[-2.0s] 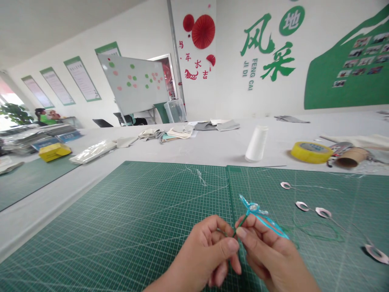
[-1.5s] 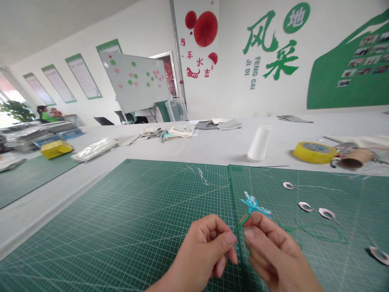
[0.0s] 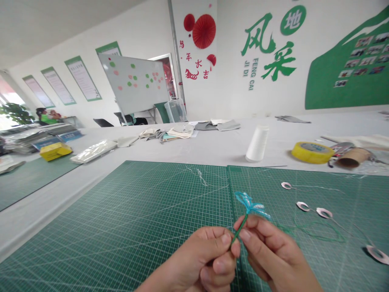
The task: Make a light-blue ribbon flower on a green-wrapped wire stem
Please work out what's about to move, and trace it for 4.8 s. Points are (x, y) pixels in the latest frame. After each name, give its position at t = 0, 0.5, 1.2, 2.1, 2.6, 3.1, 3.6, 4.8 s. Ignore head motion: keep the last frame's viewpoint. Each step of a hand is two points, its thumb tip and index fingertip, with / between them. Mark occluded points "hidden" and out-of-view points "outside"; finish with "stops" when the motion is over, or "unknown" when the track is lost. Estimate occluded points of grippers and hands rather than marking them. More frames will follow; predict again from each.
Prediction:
left hand: (234, 234)/(235, 251) (236, 233)/(227, 239) (234, 228)/(230, 245) (235, 238)/(230, 254) (240, 248)/(231, 243) (233, 232)/(227, 243) (230, 228)/(232, 246) (236, 234)/(222, 239)
right hand: (238, 229)/(235, 232) (235, 224)/(234, 233) (237, 225)/(231, 229) (236, 231)/(231, 236) (235, 228)/(232, 239) (235, 224)/(236, 239) (235, 225)/(236, 243) (235, 226)/(237, 242)

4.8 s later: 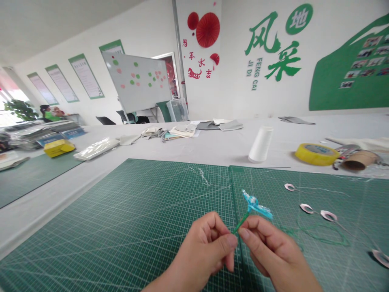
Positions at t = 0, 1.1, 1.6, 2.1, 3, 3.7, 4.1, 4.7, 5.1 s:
light-blue ribbon flower with green stem: (250, 209) (252, 208) (252, 208) (251, 208) (260, 217) (256, 214) stops
left hand: (241, 234)/(226, 239) (238, 230)/(229, 240) (236, 229)/(228, 238) (236, 230)/(228, 239) (232, 232)/(233, 247) (239, 238)/(232, 241) (239, 235)/(230, 241) stops
right hand: (239, 227)/(241, 242) (239, 227)/(241, 242) (240, 232)/(238, 242) (239, 229)/(238, 241) (238, 228)/(235, 240) (240, 228)/(235, 239) (239, 228)/(238, 245) (239, 230)/(241, 247) (238, 230)/(242, 251)

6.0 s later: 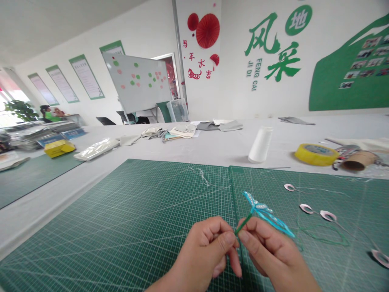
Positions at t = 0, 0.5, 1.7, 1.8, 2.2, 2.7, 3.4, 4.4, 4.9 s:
light-blue ribbon flower with green stem: (253, 211) (255, 215) (252, 206) (253, 206) (254, 205) (255, 206) (255, 207) (261, 208) (261, 207)
left hand: (237, 231)/(236, 245) (234, 229)/(237, 254) (232, 231)/(227, 236) (232, 231)/(226, 236) (232, 232)/(227, 237) (231, 232)/(227, 237) (235, 228)/(228, 237) (233, 238)/(226, 238) (232, 233)/(226, 237)
right hand: (239, 230)/(239, 245) (238, 231)/(234, 241) (239, 223)/(238, 239) (239, 222)/(238, 239) (239, 222)/(239, 238) (242, 223)/(242, 240) (241, 224)/(239, 239) (243, 222)/(240, 227) (246, 221)/(239, 221)

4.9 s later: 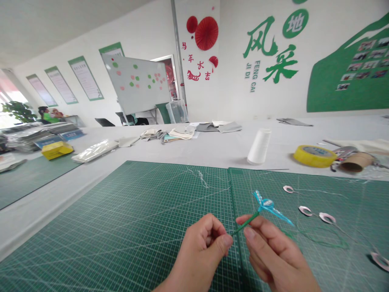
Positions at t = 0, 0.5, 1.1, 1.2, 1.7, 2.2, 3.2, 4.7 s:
light-blue ribbon flower with green stem: (260, 210) (264, 212) (264, 211) (265, 212) (266, 217) (264, 214) (263, 212) (258, 211)
left hand: (231, 237)/(225, 241) (229, 234)/(226, 247) (235, 234)/(232, 251) (240, 244)/(232, 244) (226, 232)/(222, 245) (227, 233)/(227, 252) (234, 234)/(231, 258) (241, 244)/(226, 246)
right hand: (245, 225)/(238, 224) (245, 225)/(237, 225) (245, 230)/(239, 236) (245, 228)/(239, 234) (242, 229)/(234, 226) (242, 229)/(235, 229) (242, 234)/(234, 235) (240, 235)/(233, 245)

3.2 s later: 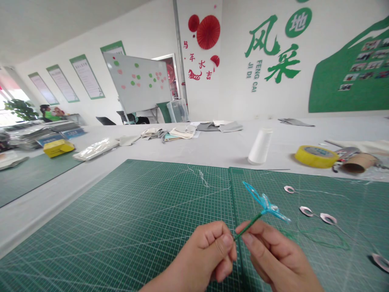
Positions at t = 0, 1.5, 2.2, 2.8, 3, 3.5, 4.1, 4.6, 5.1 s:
light-blue ribbon flower with green stem: (264, 212) (260, 210) (255, 207) (261, 211) (261, 211) (263, 208) (261, 209) (264, 211) (262, 208)
left hand: (235, 233)/(232, 256) (242, 243)/(226, 244) (235, 230)/(227, 240) (236, 231)/(234, 251) (236, 232)/(234, 254) (241, 249)/(229, 241) (226, 232)/(223, 240) (233, 235)/(225, 243) (235, 234)/(228, 245)
right hand: (243, 233)/(235, 234) (240, 234)/(234, 244) (241, 231)/(236, 237) (240, 230)/(237, 242) (239, 233)/(234, 240) (242, 229)/(236, 230) (243, 224)/(241, 240) stops

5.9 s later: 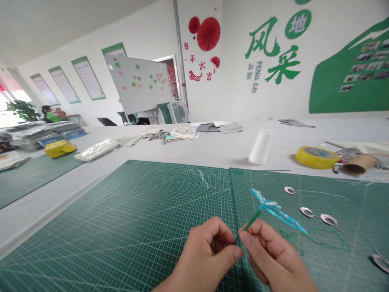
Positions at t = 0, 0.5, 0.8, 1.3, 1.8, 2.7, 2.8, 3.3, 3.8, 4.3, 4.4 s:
left hand: (240, 250)/(230, 246) (233, 236)/(229, 246) (235, 235)/(234, 251) (245, 250)/(231, 246) (234, 237)/(227, 248) (237, 233)/(236, 260) (237, 236)/(235, 255) (228, 233)/(225, 249) (228, 232)/(228, 251) (236, 231)/(234, 257) (238, 233)/(234, 257)
right hand: (239, 228)/(243, 246) (240, 228)/(238, 231) (240, 229)/(238, 235) (239, 229)/(236, 239) (240, 230)/(235, 230) (240, 234)/(237, 246) (239, 233)/(235, 242) (239, 228)/(236, 233) (240, 228)/(238, 241) (240, 230)/(236, 234) (240, 233)/(237, 240)

